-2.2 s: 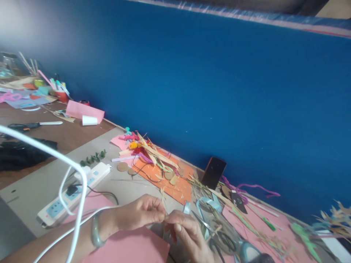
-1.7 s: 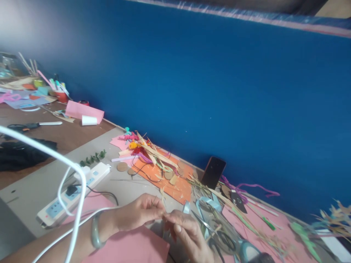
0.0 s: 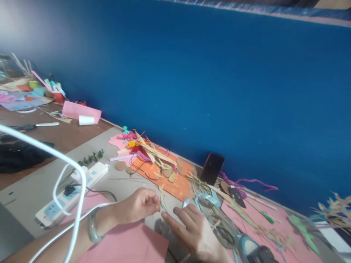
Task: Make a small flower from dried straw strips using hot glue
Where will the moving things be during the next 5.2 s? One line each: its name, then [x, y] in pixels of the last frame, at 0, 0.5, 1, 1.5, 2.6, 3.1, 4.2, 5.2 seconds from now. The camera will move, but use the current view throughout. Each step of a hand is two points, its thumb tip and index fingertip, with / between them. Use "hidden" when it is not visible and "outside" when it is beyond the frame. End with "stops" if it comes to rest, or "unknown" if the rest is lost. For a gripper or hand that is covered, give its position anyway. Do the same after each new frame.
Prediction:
short dried straw strip: [162, 205] [164, 203] [165, 209] [164, 206] [164, 206] [164, 210] [164, 208] [172, 197]
left hand: [162, 205]/[158, 211] [171, 228]/[167, 225] [167, 213]/[162, 218] [164, 206]/[161, 207] [163, 205]/[159, 210] [167, 209]/[162, 217] [166, 207]/[161, 211] [174, 194]/[171, 194]
right hand: [176, 224]/[163, 212] [163, 221]/[164, 202] [170, 206]/[170, 212] [172, 213]/[169, 215] [178, 207]/[178, 214] [166, 214]/[164, 220] [166, 205]/[167, 215] [173, 196]/[173, 200]

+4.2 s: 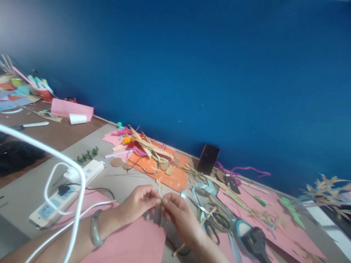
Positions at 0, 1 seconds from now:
short dried straw strip: [161, 200] [169, 189]
left hand: [163, 199]/[158, 203] [170, 186]/[168, 186]
right hand: [163, 197]/[164, 207] [169, 188]/[170, 192]

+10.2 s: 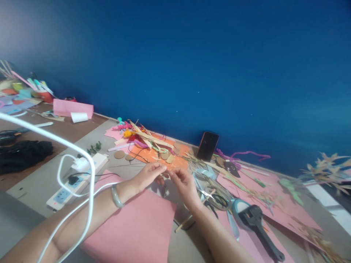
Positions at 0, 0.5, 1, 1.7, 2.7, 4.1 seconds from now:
left hand: [168, 166]/[168, 174] [168, 172]/[166, 177] [169, 168]/[167, 177] [164, 168]/[166, 175] [167, 169]/[166, 177] [169, 173]/[165, 177]

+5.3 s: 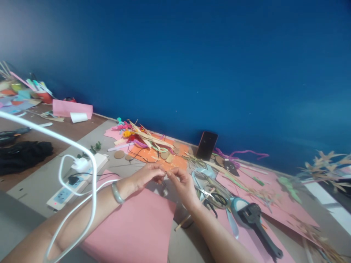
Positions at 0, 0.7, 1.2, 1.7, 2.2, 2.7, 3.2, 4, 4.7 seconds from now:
left hand: [165, 173]/[164, 176] [165, 173]/[163, 179] [165, 172]/[164, 179] [167, 173]/[165, 176] [168, 174]/[166, 174] [168, 171]/[167, 174] [167, 174]/[165, 179] [169, 174]/[166, 179] [162, 164]/[161, 171]
right hand: [168, 171]/[169, 178] [167, 171]/[169, 178] [168, 171]/[169, 178] [169, 171]/[169, 177] [169, 171]/[170, 177] [167, 172]/[167, 179] [168, 175]/[166, 171] [170, 171]/[169, 174] [174, 170]/[174, 173]

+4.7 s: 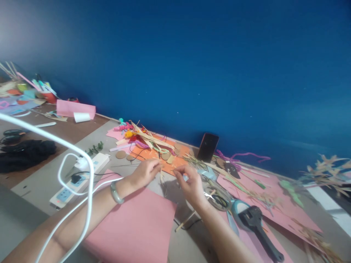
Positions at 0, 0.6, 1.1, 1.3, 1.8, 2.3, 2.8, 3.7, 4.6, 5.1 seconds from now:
short dried straw strip: [166, 170] [171, 172] [171, 170] [170, 172] [167, 175] [165, 168] [168, 169] [170, 176] [169, 176] [171, 174]
left hand: [163, 165]/[162, 172] [162, 177]/[163, 180] [161, 174]/[160, 177] [162, 170]/[162, 171] [167, 177]/[165, 174] [162, 166]/[162, 163] [163, 166]/[160, 164] [170, 176]/[166, 174] [171, 179]/[170, 183] [171, 177]/[169, 180]
right hand: [176, 171]/[175, 174] [179, 168]/[179, 172] [179, 169]/[178, 172] [178, 169]/[179, 173] [169, 173]/[168, 176] [171, 170]/[172, 174] [173, 170]/[173, 174] [173, 173]/[175, 176] [172, 176]/[172, 180] [172, 176]/[171, 180]

